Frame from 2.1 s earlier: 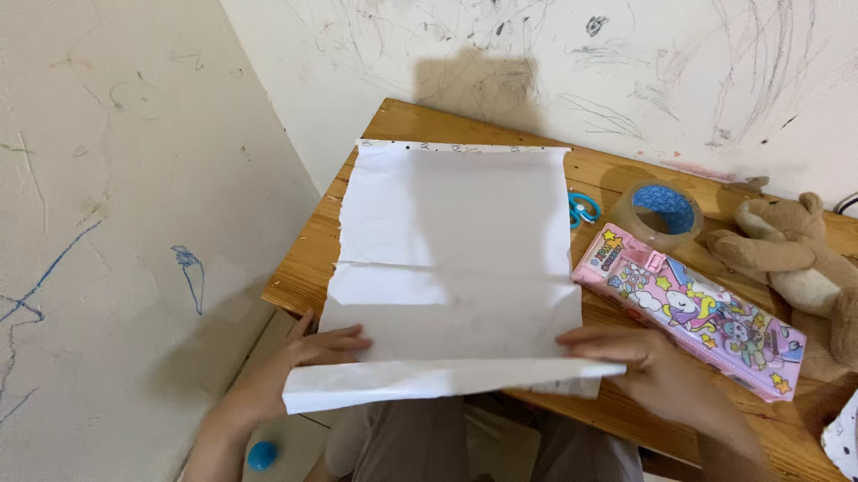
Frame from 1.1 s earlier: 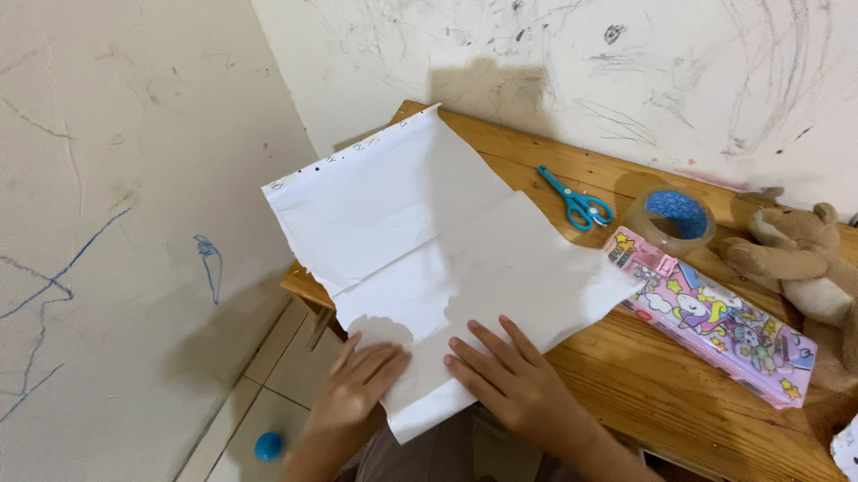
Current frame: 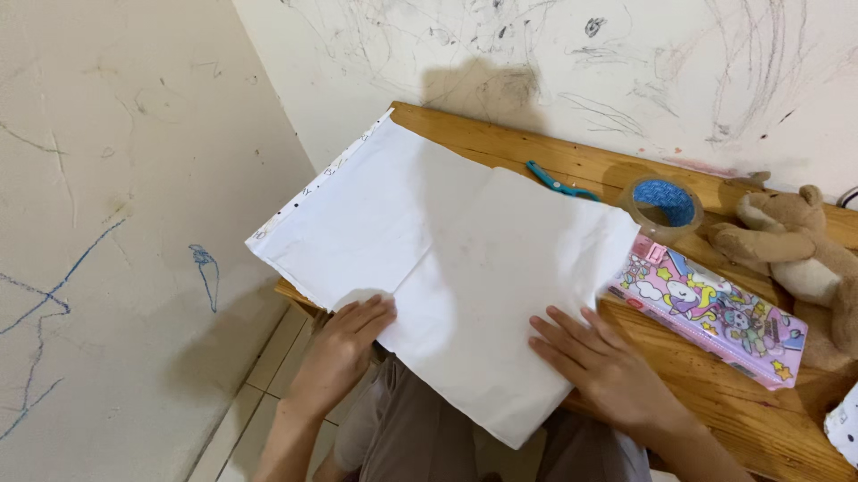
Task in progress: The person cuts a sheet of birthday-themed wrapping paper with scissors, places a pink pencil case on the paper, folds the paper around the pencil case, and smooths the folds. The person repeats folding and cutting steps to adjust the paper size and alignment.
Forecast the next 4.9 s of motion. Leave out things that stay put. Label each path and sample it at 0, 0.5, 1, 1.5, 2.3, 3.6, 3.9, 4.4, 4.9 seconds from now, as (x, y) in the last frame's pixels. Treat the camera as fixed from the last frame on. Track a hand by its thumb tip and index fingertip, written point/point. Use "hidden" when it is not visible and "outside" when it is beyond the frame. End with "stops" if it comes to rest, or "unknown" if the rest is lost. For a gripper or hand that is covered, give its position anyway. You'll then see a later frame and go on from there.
birthday wrapping paper sheet: (440, 268) (420, 268) (414, 256) (433, 250) (449, 250) (452, 250) (402, 184) (381, 222) (398, 305)
left hand: (364, 335)/(390, 313) (337, 342)/(367, 311) (331, 332)/(339, 328) (314, 298)/(308, 298) (246, 302)/(254, 292) (450, 191)/(465, 144) (172, 211)/(306, 108) (272, 87)/(279, 88) (396, 203)/(408, 198)
right hand: (563, 383)/(534, 334) (533, 392)/(486, 360) (560, 335)/(550, 327) (600, 311)/(597, 314) (624, 336)/(620, 321) (477, 210)/(464, 219) (466, 104)/(463, 93) (498, 210)/(493, 215) (538, 312)/(542, 290)

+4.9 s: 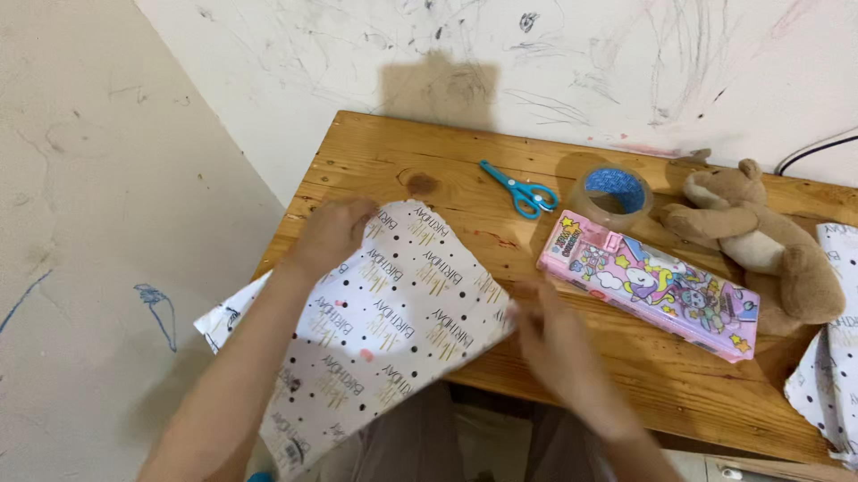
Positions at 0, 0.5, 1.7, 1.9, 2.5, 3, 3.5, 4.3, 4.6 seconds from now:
birthday wrapping paper sheet: (375, 321) (359, 302) (359, 284) (358, 285) (367, 273) (366, 268) stops
blue scissors: (517, 190) (515, 189) (489, 316) (495, 320) (547, 328) (519, 357) (510, 350) stops
left hand: (363, 216)/(375, 211) (386, 207)/(386, 208) (452, 382)/(457, 361) (436, 366)/(447, 377) (486, 329)/(476, 315) (491, 319)/(477, 309) (491, 320)/(475, 310) (487, 317)/(472, 309) (480, 313)/(468, 308)
right hand: (517, 315)/(518, 291) (520, 209)/(532, 209) (477, 348)/(489, 338) (483, 349)/(491, 335) (530, 344)/(535, 352) (502, 369)/(523, 391) (492, 362)/(518, 385) stops

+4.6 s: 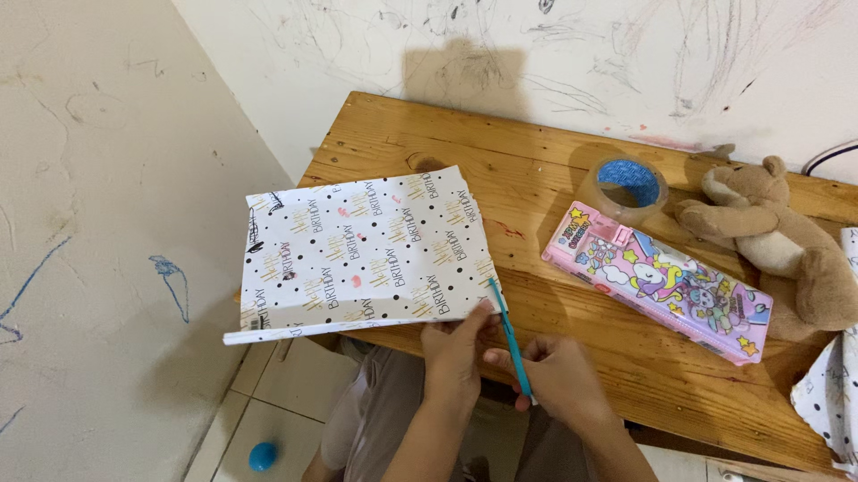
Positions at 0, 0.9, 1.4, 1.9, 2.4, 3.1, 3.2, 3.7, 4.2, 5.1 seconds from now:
birthday wrapping paper sheet: (367, 254) (371, 256) (377, 255) (380, 256) (382, 254) (382, 254) (382, 254) (392, 257) (392, 257) (390, 265)
blue scissors: (512, 340) (512, 322) (514, 319) (515, 301) (514, 290) (512, 273) (512, 273) (516, 252) (514, 247) (502, 223)
left hand: (485, 304)/(474, 298) (493, 315)/(481, 306) (497, 317)/(490, 312) (502, 320)/(491, 311) (507, 324)/(497, 320) (507, 323)/(494, 316) (506, 322)/(492, 314) (519, 333)/(501, 323) (519, 337)/(504, 324) (518, 349)/(501, 334)
right hand: (490, 353)/(523, 380) (485, 329)/(522, 359) (491, 323)/(518, 358) (489, 301)/(516, 337) (488, 292)/(514, 324) (487, 282)/(528, 315) (486, 281)/(525, 316) (488, 254)/(515, 288) (487, 248)/(518, 284) (476, 230)/(505, 262)

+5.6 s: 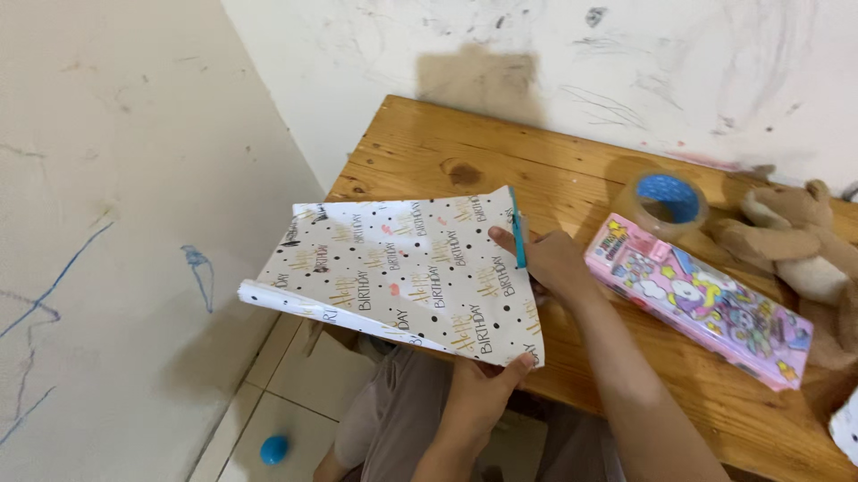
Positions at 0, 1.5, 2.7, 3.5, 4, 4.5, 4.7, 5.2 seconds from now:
birthday wrapping paper sheet: (402, 274) (387, 277) (391, 272) (414, 248) (404, 248) (409, 238) (415, 244) (466, 239)
blue scissors: (517, 230) (509, 237) (502, 214) (524, 193) (558, 163) (525, 180) (574, 150) (770, 138)
thin strip of wrapping paper: (542, 248) (542, 248) (542, 248) (542, 248) (542, 248) (544, 235) (556, 208) (770, 189)
left hand: (529, 358)/(512, 344) (518, 358)/(502, 341) (524, 357)/(503, 341) (514, 320)/(516, 319) (467, 322)/(456, 281) (444, 312)/(451, 305) (450, 321)/(456, 319) (518, 328)/(514, 315)
right hand: (491, 235)/(524, 274) (482, 242)/(520, 276) (478, 220)/(511, 250) (530, 211)/(548, 206) (549, 184)/(571, 178) (521, 206)/(542, 200) (574, 179)/(586, 173) (794, 151)/(828, 147)

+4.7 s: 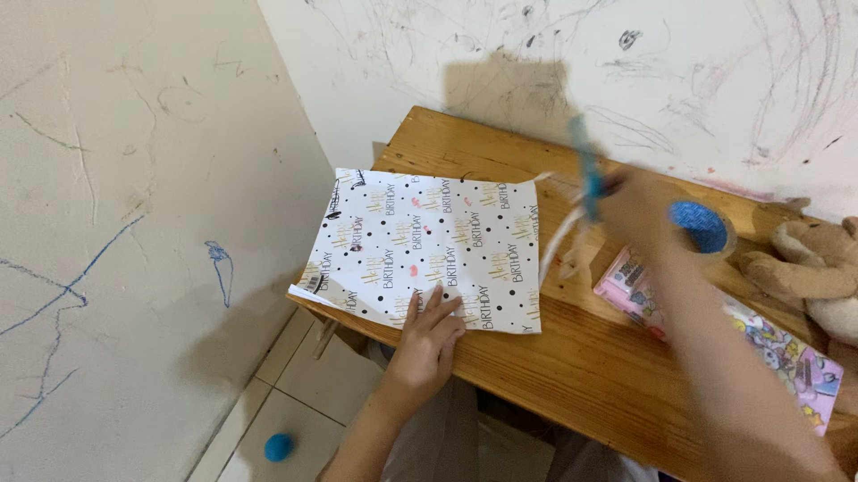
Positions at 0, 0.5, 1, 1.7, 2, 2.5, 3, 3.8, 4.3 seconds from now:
birthday wrapping paper sheet: (425, 252) (475, 251) (484, 247) (475, 247) (478, 242) (470, 253) stops
blue scissors: (589, 171) (790, 171) (655, 350) (648, 380) (641, 361) (750, 324) (831, 309) (787, 297) (766, 307)
thin strip of wrapping paper: (563, 225) (784, 221) (775, 252) stops
left hand: (454, 330)/(460, 328) (520, 342)/(518, 328) (478, 312)/(478, 313) (456, 314)/(456, 312) (455, 307)/(458, 307) (439, 323)/(437, 322) (433, 326)/(444, 319) (450, 324)/(451, 320) (459, 298)/(455, 296)
right hand: (587, 200)/(599, 195) (815, 185)/(851, 183) (636, 376)/(680, 385) (664, 415)/(685, 399) (662, 398)/(672, 392) (765, 354)/(781, 341) (844, 347)/outside (799, 321)/(814, 318) (699, 313)/(721, 293)

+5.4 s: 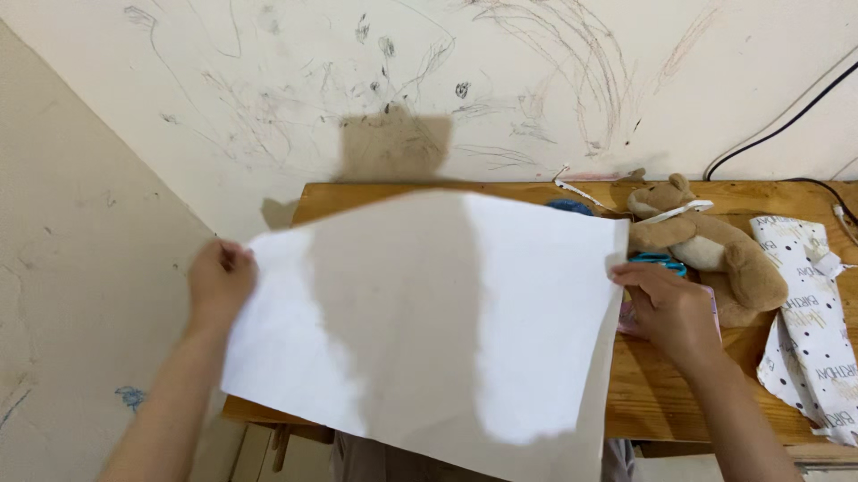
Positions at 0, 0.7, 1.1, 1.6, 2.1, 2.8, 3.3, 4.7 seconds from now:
birthday wrapping paper sheet: (429, 328) (407, 346) (433, 350) (437, 334) (432, 350) (447, 334) (447, 341) (453, 349)
pink unicorn pencil case: (643, 311) (643, 311) (643, 311) (643, 311) (643, 311) (643, 311) (643, 311) (574, 241)
tape roll with blue core: (570, 206) (570, 206) (570, 206) (570, 206) (570, 206) (570, 206) (570, 206) (566, 187)
brown plush toy: (700, 244) (700, 244) (700, 244) (700, 244) (700, 244) (700, 244) (700, 244) (694, 222)
left hand: (248, 252)/(242, 256) (247, 318)/(245, 296) (263, 343)/(273, 313) (269, 441)/(288, 386) (272, 468)/(281, 417) (256, 374)/(265, 383) (263, 375)/(258, 382) (482, 438)/(467, 362)
right hand: (627, 286)/(621, 274) (607, 440)/(548, 415) (657, 439)/(592, 384) (628, 376)/(627, 371) (630, 362)/(623, 360) (637, 351)/(637, 351) (616, 372)/(643, 374) (605, 276)/(594, 234)

